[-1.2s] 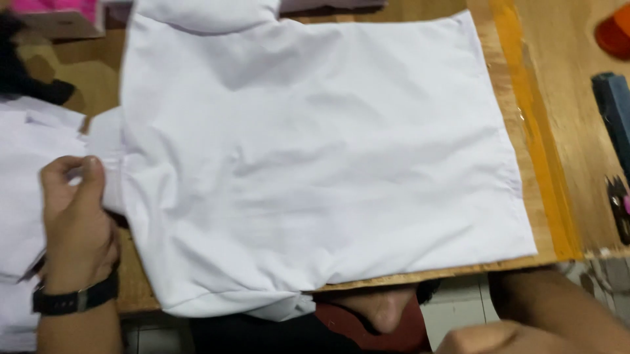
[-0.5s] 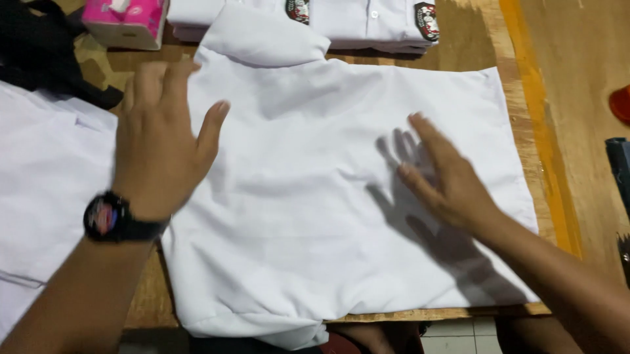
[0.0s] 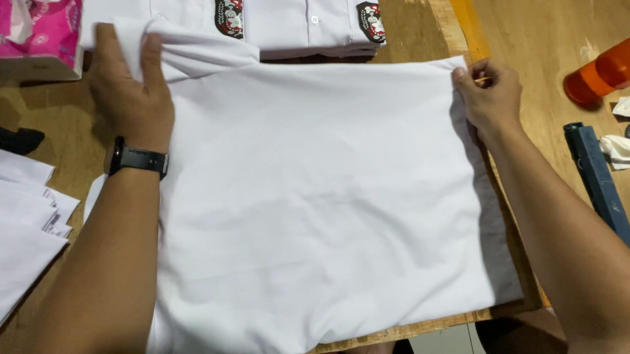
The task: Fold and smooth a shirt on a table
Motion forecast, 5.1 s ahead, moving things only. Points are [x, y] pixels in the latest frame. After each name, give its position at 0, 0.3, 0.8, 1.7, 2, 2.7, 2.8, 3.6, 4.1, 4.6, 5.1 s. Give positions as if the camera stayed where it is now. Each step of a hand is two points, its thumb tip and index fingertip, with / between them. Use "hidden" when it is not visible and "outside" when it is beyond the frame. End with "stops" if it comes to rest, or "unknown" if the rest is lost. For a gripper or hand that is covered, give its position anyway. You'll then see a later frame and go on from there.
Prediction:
white short-sleeved collared shirt: [310, 195] [308, 200] [297, 196] [269, 192] stops
left hand: [156, 39]/[137, 43] [203, 50]/[170, 33] [282, 105]/[268, 73] [299, 196]/[285, 108] [300, 202]/[287, 108] [298, 202]/[286, 109] [298, 202]/[286, 109] [307, 212]/[302, 123] [321, 266]/[338, 170] [328, 352]/[370, 236] [370, 335]/[389, 241]
right hand: [455, 70]/[465, 83] [456, 80]/[462, 84] [449, 77]/[457, 90] [424, 122]/[427, 95] [395, 157]/[394, 151] [587, 158]/[595, 134] [552, 160]/[571, 118] [410, 126]/[432, 81] [461, 217]/[499, 164] [444, 312]/[479, 220] [442, 272]/[443, 265]

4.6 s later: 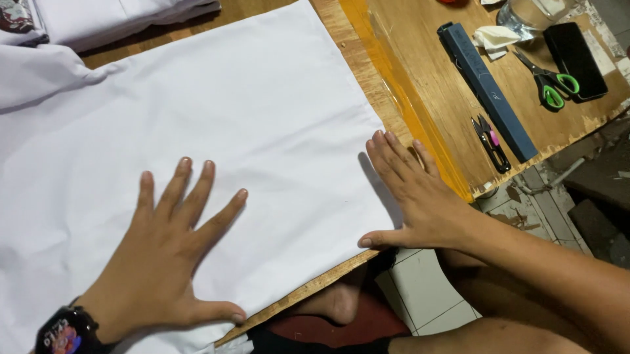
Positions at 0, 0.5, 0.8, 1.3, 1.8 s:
left hand: [250, 320]/[249, 196] [287, 290]/[276, 195] [285, 290]/[276, 195] [283, 290]/[275, 195] [284, 314]/[272, 201]
right hand: [361, 243]/[365, 145] [347, 207]/[347, 199] [357, 191]/[358, 187] [444, 138]/[444, 136] [438, 216]/[427, 219]

